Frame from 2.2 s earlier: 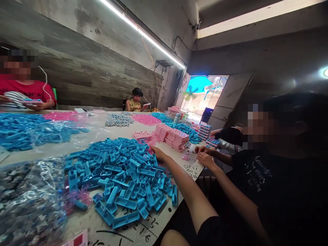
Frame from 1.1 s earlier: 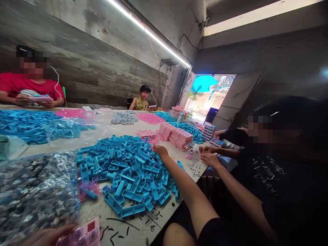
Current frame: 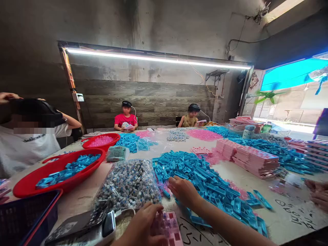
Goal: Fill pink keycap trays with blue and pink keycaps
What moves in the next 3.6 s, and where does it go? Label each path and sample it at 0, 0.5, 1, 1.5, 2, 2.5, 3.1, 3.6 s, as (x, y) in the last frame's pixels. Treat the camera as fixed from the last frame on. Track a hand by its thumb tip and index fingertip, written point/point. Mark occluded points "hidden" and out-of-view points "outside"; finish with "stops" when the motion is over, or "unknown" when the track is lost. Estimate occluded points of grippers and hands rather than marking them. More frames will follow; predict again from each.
pink keycap tray: (164, 231) (167, 235) (165, 238) (159, 237) (159, 237) (157, 239) (156, 241) (157, 242)
left hand: outside/(164, 214) (161, 241)/(164, 211) (164, 233)/(165, 209) (137, 196)/(143, 191) (137, 193)/(142, 193) (143, 192)/(147, 187) (154, 218)/(164, 208) (156, 218)/(161, 207)
right hand: (169, 186)/(170, 187) (166, 187)/(165, 186) (166, 182)/(168, 186) (170, 174)/(169, 180) (179, 227)/(167, 228) (178, 237)/(162, 230) outside (171, 245)/outside

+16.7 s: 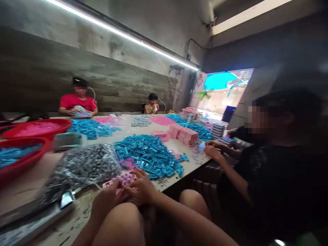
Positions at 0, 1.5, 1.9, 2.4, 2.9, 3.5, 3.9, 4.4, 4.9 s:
pink keycap tray: (120, 183) (120, 190) stops
left hand: (123, 190)/(122, 189) (99, 164)/(99, 166) (118, 165)/(120, 167) (126, 178)/(127, 177) (126, 184)/(128, 183) (120, 187)/(124, 183) (120, 186)/(124, 183) (123, 187)/(124, 184) (125, 186)/(124, 184)
right hand: (125, 187)/(126, 186) (142, 162)/(138, 160) (137, 181)/(127, 186) (126, 179)/(123, 175) (128, 181)/(126, 179) (131, 185)/(127, 188) (130, 185)/(127, 188) (143, 174)/(137, 173) (139, 179)/(137, 178)

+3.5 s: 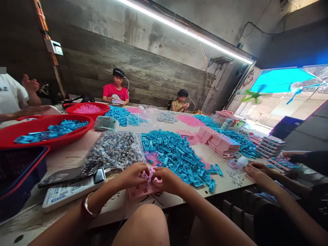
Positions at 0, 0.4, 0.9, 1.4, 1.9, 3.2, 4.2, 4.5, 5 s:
pink keycap tray: (145, 184) (145, 184) (147, 184) (146, 183) (146, 183) (148, 180) (151, 178) stops
left hand: (145, 180)/(149, 178) (145, 180)/(149, 178) (148, 182)/(149, 178) (149, 181)/(148, 178) (147, 179)/(148, 178) (145, 185)/(148, 178) (154, 180)/(152, 182) (156, 184)/(149, 186) (158, 184)/(148, 187)
right hand: (155, 183)/(150, 184) (154, 182)/(151, 183) (169, 175)/(163, 172) (164, 179)/(163, 177) (163, 195)/(167, 190) (156, 186)/(151, 182) (156, 183)/(153, 185) (155, 184)/(153, 186) (154, 184)/(156, 187)

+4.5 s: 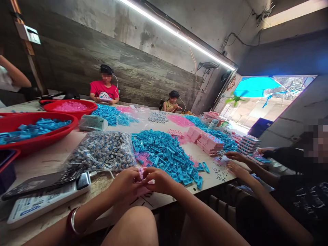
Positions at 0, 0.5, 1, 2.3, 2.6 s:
pink keycap tray: (142, 179) (143, 179) (143, 179) (143, 186) (136, 186)
left hand: (146, 185)/(139, 187) (148, 185)/(138, 189) (149, 186)/(138, 189) (146, 194)/(147, 171) (112, 157)/(118, 154)
right hand: (146, 186)/(143, 187) (144, 185)/(147, 188) (145, 180)/(142, 186) (152, 166)/(145, 161) (146, 165)/(138, 161)

